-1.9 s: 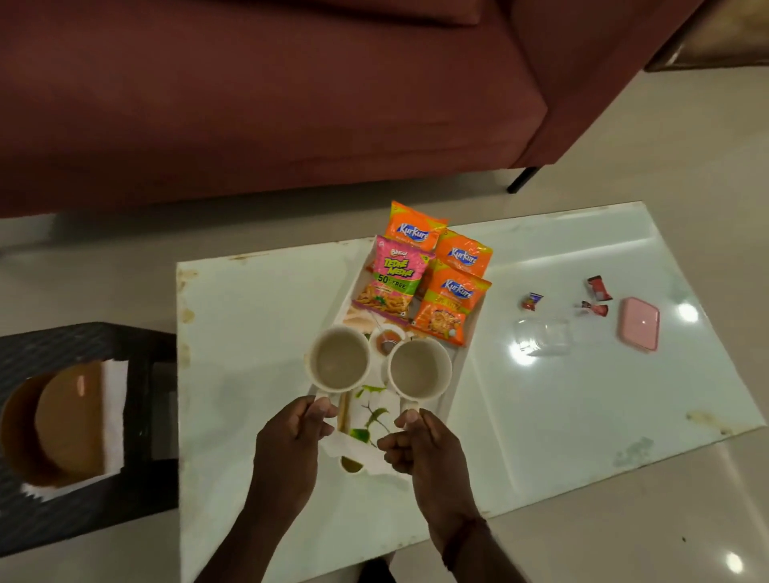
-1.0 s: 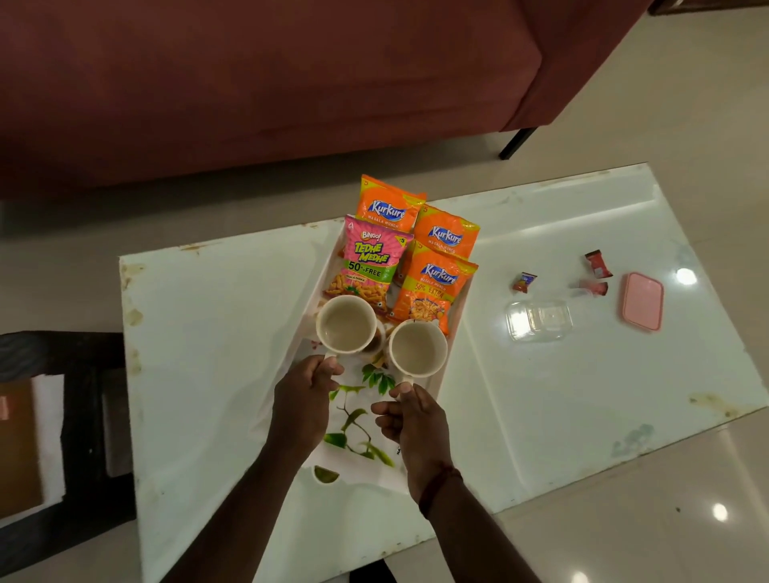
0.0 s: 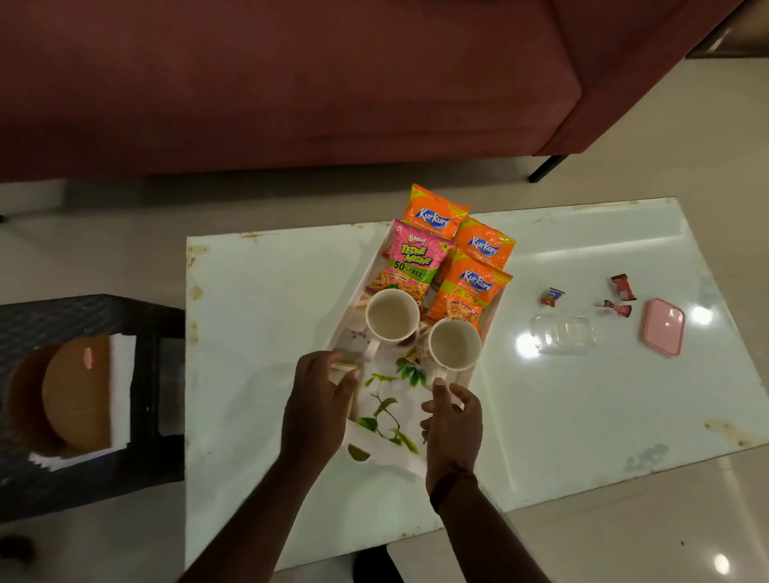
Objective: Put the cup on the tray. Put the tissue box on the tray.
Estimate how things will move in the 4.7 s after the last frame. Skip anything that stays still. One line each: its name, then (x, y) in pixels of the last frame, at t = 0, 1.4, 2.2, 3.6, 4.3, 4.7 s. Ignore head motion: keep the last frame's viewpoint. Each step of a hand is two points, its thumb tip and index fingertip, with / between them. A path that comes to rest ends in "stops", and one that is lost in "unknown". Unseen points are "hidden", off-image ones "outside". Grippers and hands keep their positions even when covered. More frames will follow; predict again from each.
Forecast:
brown wooden tissue holder: (60, 397) (121, 376) (27, 438) (354, 390) (384, 404) (375, 398)
stack of white tissues: (120, 394) (106, 378) (101, 391) (438, 454) (518, 468) (446, 438)
left hand: (354, 372)/(341, 355) (72, 421)/outside outside (311, 415)/(312, 376) (358, 409)/(385, 381) (371, 429)/(362, 389)
right hand: (440, 378)/(448, 384) (95, 420)/(133, 406) (79, 413)/(126, 401) (427, 482)/(432, 482) (508, 499)/(508, 507) (473, 484)/(484, 460)

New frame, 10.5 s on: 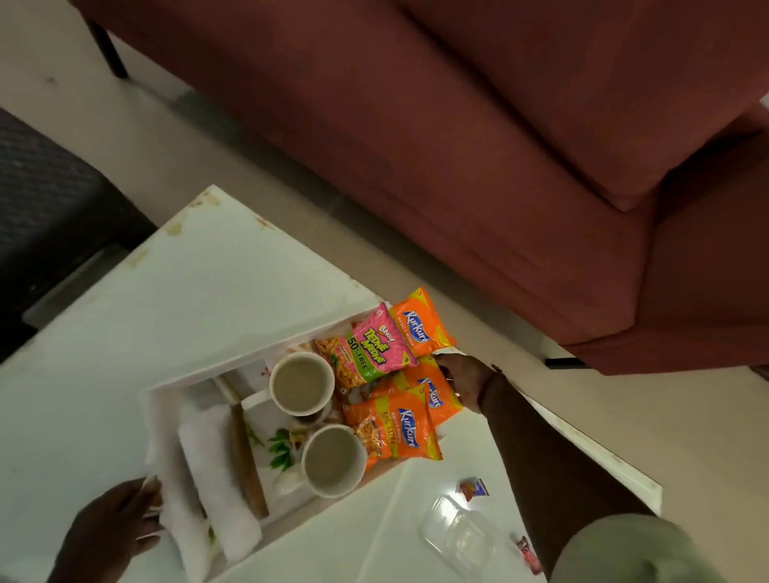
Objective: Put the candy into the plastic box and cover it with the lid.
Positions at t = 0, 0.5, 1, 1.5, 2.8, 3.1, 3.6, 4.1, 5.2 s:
white mug with red floral pattern: hidden (302, 387) (309, 367) (323, 357) (324, 364) stops
white mug with red floral pattern: hidden (333, 462) (311, 457) (289, 445) (283, 439) stops
brown wooden tissue holder: hidden (249, 464) (231, 422) (229, 379) stops
stack of white tissues: hidden (219, 486) (198, 436) (201, 374) (213, 364) stops
white serving tray with leaf print: hidden (303, 434) (298, 415) (303, 395) (298, 400) stops
red wrapped candy: (527, 554) (527, 554) (527, 554) (527, 554) (527, 554) (527, 554) (527, 554) (527, 554) (521, 529)
clear plastic box: (459, 535) (459, 535) (459, 535) (459, 535) (459, 535) (459, 535) (459, 535) (459, 535) (470, 578)

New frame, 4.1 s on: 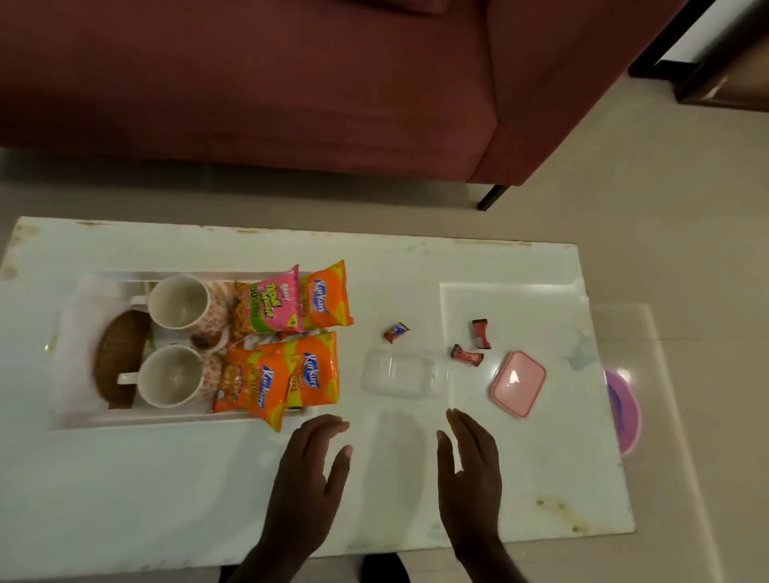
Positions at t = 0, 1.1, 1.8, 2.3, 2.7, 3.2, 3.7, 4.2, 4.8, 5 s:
blue and orange wrapped candy: (395, 332) (395, 332) (407, 332) (406, 391) (392, 397) (400, 386) (400, 386) (400, 386) hidden hidden
red wrapped candy: (466, 356) (449, 339) (413, 333) (413, 394) (403, 405) (415, 402) (415, 402) (415, 402) hidden hidden
red wrapped candy: (481, 333) hidden hidden (420, 397) (408, 401) (394, 406) (394, 406) (394, 406) hidden hidden
clear plastic box: (399, 373) (414, 393) (400, 401) (391, 407) (389, 408) (403, 401) stops
pink plastic lid: (518, 383) (518, 383) (518, 383) (518, 383) (518, 383) (518, 383) (518, 369) (495, 368) (430, 403) (419, 414)
left hand: (349, 448)/(349, 425) (410, 423)/(392, 363) (399, 430)/(380, 376) (396, 434)/(380, 381) (399, 426)/(378, 385) (396, 437)/(379, 382) (397, 439)/(379, 382) (396, 434)/(378, 380) (396, 444)/(371, 388) (385, 431)/(377, 409)
right hand: (443, 435)/(450, 412) (450, 339)/(439, 324) (406, 332)/(399, 328) (399, 392)/(398, 385) (391, 403)/(396, 390) (462, 385)/(488, 366) (489, 368)/(536, 362) (479, 366)/(525, 344) (435, 410)/(444, 374) (430, 412)/(445, 390)

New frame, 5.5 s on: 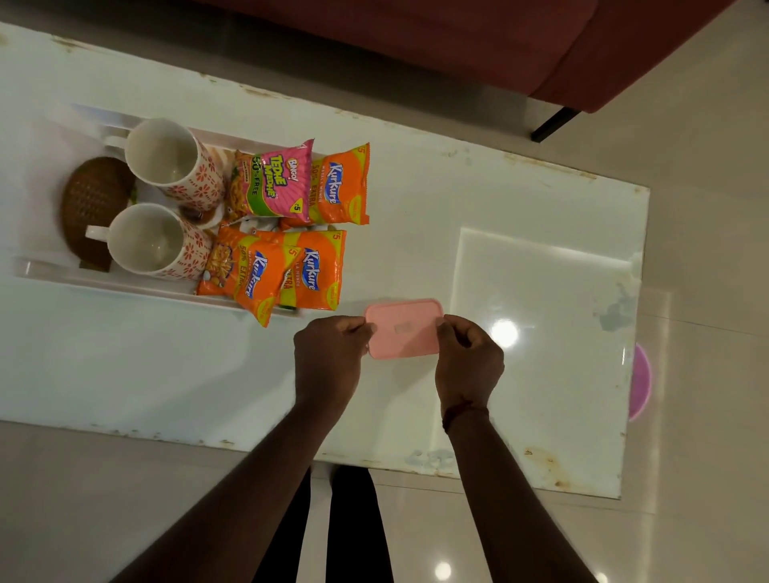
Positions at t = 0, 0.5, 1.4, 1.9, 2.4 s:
clear plastic box: (404, 333) (405, 330) (410, 330) (403, 289) (409, 292)
pink plastic lid: (404, 328) (405, 327) (410, 327) (404, 287) (411, 289)
right hand: (445, 322)/(441, 317) (446, 324)/(441, 320) (437, 339)/(440, 330) (385, 326)/(383, 325) (380, 313)/(377, 328)

